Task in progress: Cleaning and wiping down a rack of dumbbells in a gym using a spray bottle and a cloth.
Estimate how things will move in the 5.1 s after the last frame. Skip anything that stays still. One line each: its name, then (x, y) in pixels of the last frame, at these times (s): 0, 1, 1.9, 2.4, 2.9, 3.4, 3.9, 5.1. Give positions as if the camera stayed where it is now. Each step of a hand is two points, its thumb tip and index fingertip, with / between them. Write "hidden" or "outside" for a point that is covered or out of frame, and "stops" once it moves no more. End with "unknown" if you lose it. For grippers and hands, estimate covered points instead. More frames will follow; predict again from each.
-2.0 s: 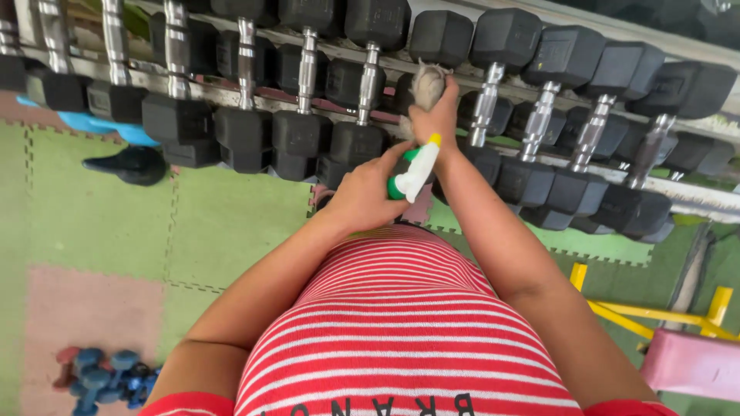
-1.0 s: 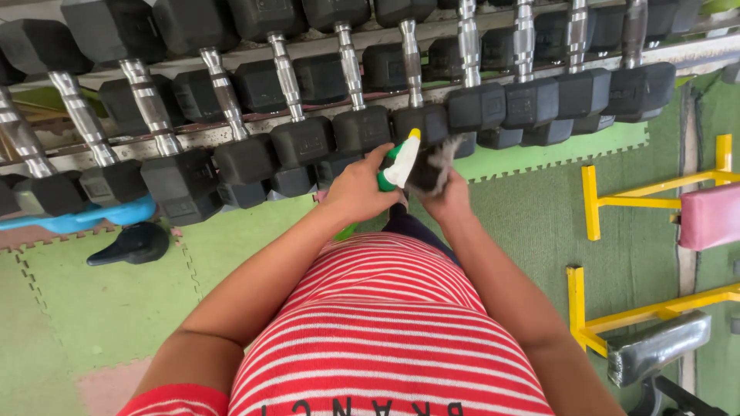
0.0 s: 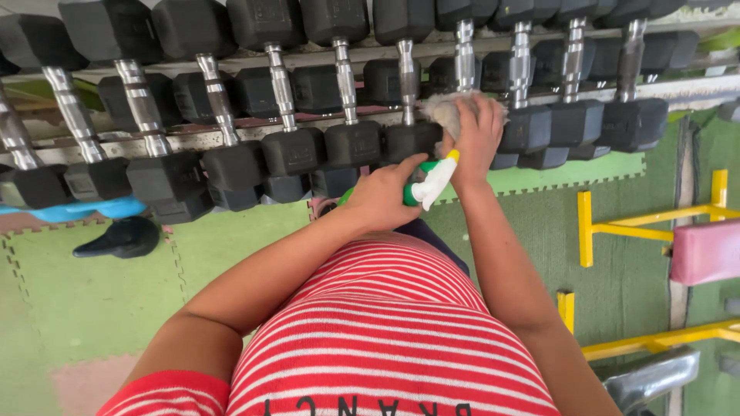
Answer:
green spray bottle with white and yellow nozzle: (416, 192) (451, 158) (436, 148) (424, 165) (408, 184) (391, 201) (397, 198) (405, 165)
grey cleaning cloth: (447, 112) (439, 35) (444, 105) (426, 103) (440, 176) (436, 163) (441, 165) (393, 66)
left hand: (420, 210)/(425, 154) (460, 177)/(441, 114) (456, 152)/(411, 108) (436, 178)/(412, 118) (414, 203)/(413, 137) (396, 216)/(403, 159) (401, 215)/(408, 156) (418, 180)/(396, 120)
right hand: (449, 130)/(461, 97) (426, 50)/(455, 12) (468, 151)/(447, 151) (446, 153)/(435, 114) (442, 198)/(428, 176) (444, 162)/(428, 150) (447, 158)/(431, 148) (396, 98)/(399, 52)

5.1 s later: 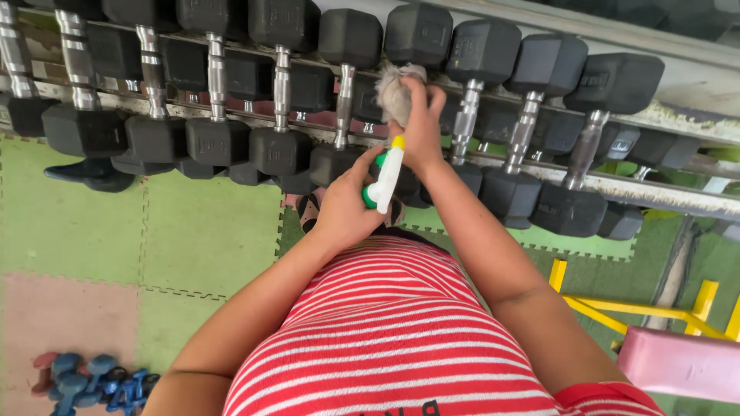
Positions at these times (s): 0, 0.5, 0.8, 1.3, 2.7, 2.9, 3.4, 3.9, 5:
green spray bottle with white and yellow nozzle: (377, 191) (384, 189) (388, 190) (406, 190) (404, 201) (409, 201) (417, 207) (413, 201) (351, 228)
grey cleaning cloth: (397, 91) (409, 12) (379, 35) (411, 6) (382, 34) (440, 27) (455, 22) (420, 36) (391, 170)
left hand: (386, 208)/(380, 146) (395, 204)/(383, 141) (403, 201)/(383, 137) (421, 204)/(398, 135) (418, 215)/(401, 146) (418, 218)/(406, 149) (425, 220)/(418, 153) (420, 215)/(417, 147) (358, 242)/(373, 186)
right hand: (392, 122)/(406, 80) (411, 64)/(409, 11) (384, 62)/(378, 22) (390, 7)/(394, 18) (412, 43)/(386, 8) (443, 64)/(432, 18) (432, 11)/(433, 24) (421, 81)/(420, 28) (359, 202)/(374, 179)

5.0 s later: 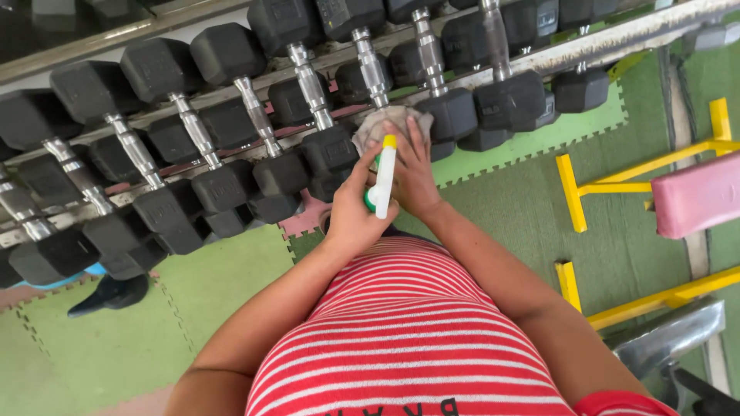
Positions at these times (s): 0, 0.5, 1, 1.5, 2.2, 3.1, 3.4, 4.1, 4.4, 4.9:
green spray bottle with white and yellow nozzle: (378, 192) (357, 197) (352, 200) (329, 185) (331, 174) (384, 167) (397, 167) (398, 169) (392, 166) (407, 179)
grey cleaning cloth: (387, 125) (389, 188) (401, 148) (405, 126) (364, 50) (328, 7) (293, 22) (361, 84) (394, 114) (428, 152)
left hand: (391, 201)/(377, 144) (368, 208)/(361, 154) (359, 213)/(361, 157) (341, 200)/(343, 146) (344, 187)/(341, 127) (397, 173)/(370, 120) (414, 166)/(376, 124) (409, 172)/(376, 122) (408, 169)/(375, 119) (412, 192)/(406, 135)
right hand: (375, 170)/(376, 141) (397, 185)/(389, 173) (419, 142)/(403, 124) (391, 130)/(405, 124) (361, 66)/(386, 37) (338, 32)/outside (304, 32)/(310, 15) unknown

